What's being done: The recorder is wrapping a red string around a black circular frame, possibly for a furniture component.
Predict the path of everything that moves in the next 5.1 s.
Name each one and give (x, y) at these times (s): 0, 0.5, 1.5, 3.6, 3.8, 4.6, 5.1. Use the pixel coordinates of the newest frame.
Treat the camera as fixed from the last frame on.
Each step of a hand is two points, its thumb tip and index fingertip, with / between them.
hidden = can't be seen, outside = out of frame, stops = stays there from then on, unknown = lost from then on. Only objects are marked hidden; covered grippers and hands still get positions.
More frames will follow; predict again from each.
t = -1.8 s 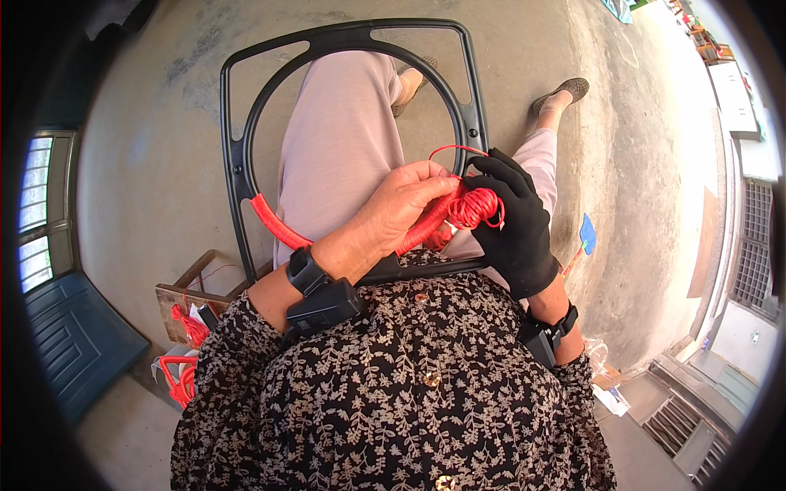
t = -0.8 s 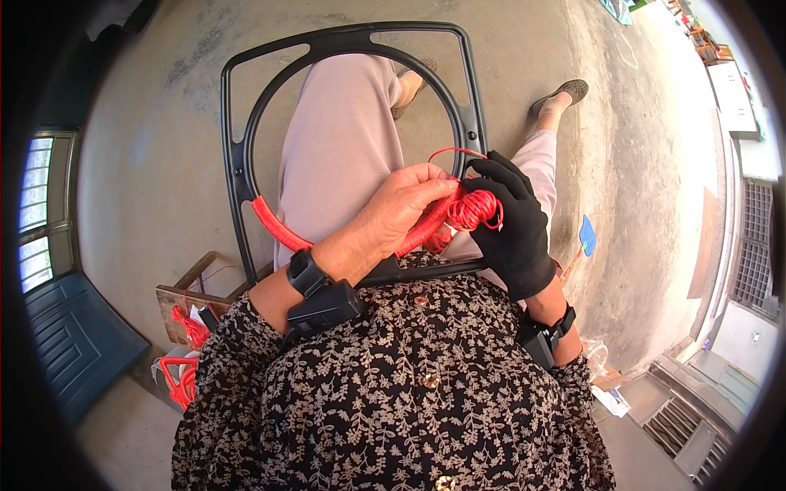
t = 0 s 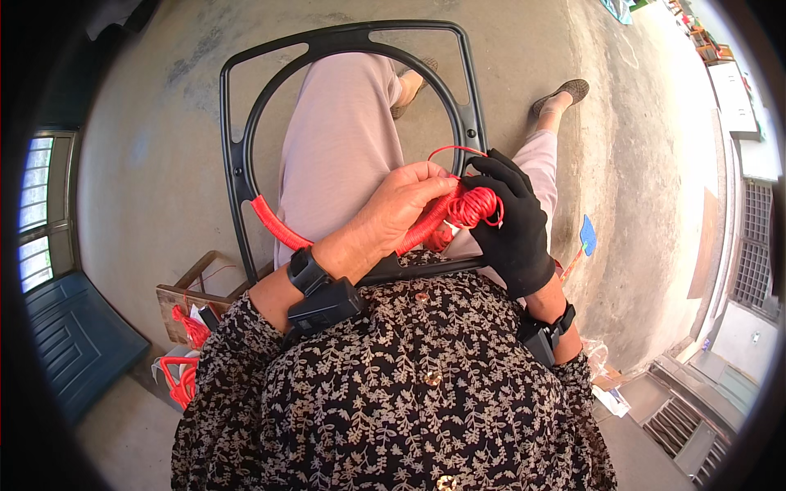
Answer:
black frame with inner ring: (355, 152) (355, 152) (357, 151) (370, 155) (367, 156) (376, 160) (367, 161)
red string bundle: (468, 210) (469, 209) (472, 208) (446, 176) (455, 223) (650, 248) (444, 133)
left hand: (451, 180)/(454, 184) (451, 180)/(455, 183) (452, 175)/(456, 181) (453, 197)/(451, 190) (453, 191)/(462, 194) (453, 201)/(456, 217) (448, 203)/(447, 202)

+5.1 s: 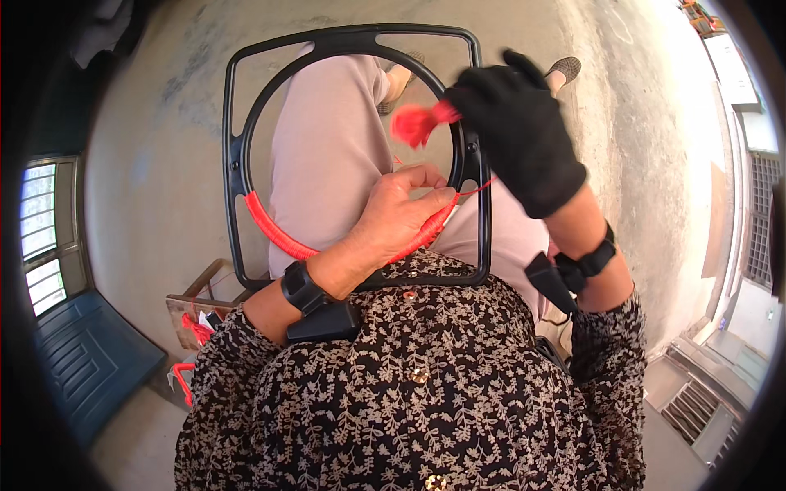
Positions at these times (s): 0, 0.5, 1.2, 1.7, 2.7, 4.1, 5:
red string bundle: (432, 119) (462, 213) (656, 245) (465, 95) (458, 212) (439, 96) (556, 222)
left hand: (445, 194)/(446, 193) (452, 186)/(458, 187) (451, 176)/(451, 193) (450, 192)/(449, 188) (451, 180)/(464, 183) (448, 181)/(444, 177) (455, 178)/(456, 188)
right hand: (481, 117)/(459, 92) (486, 207)/(471, 168) (671, 230)/(650, 209) (501, 114)/(501, 71) (474, 218)/(465, 184) (431, 150)/(426, 148) (582, 204)/(561, 178)

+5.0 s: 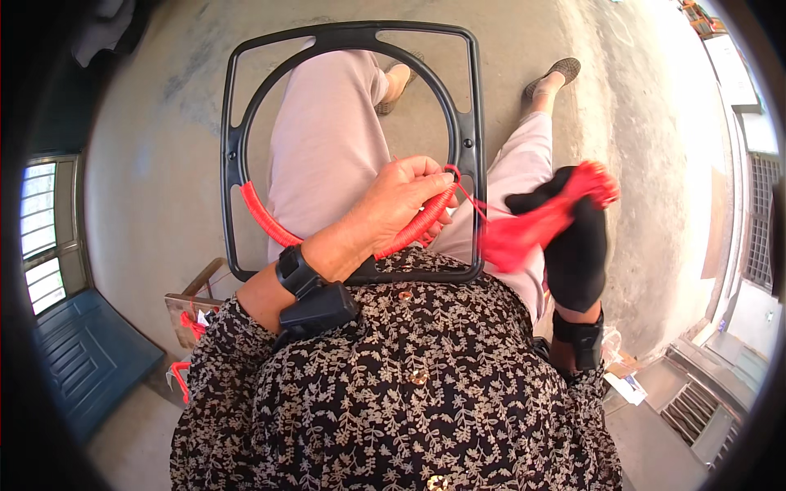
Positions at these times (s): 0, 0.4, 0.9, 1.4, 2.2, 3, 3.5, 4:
red string bundle: (548, 218) (629, 197) (477, 103) (413, 131) (452, 205) (493, 217) (626, 217) (614, 215)
right hand: (574, 199)/(553, 174) (654, 204)/(643, 193) (500, 129)/(497, 83) (439, 140)/(421, 116) (468, 216)/(460, 182) (524, 190)/(504, 165) (642, 186)/(625, 182) (636, 190)/(611, 178)

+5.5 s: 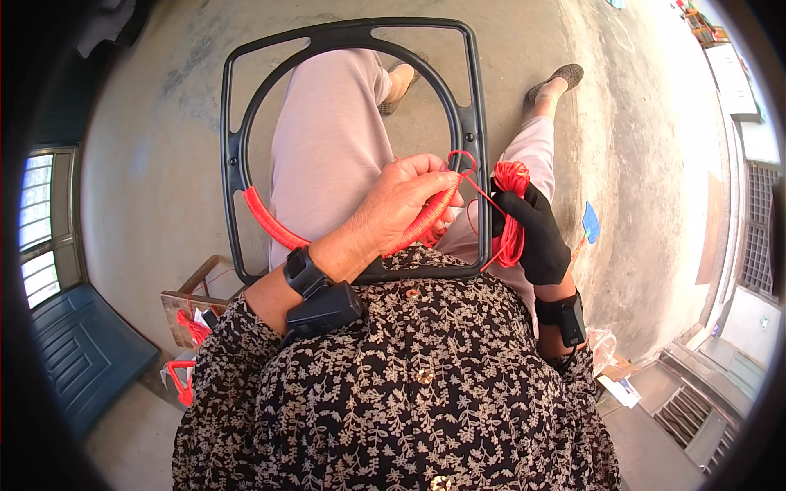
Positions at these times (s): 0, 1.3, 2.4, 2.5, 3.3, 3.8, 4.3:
right hand: (503, 194)/(491, 184) (518, 192)/(504, 184) (516, 186)/(501, 182) stops

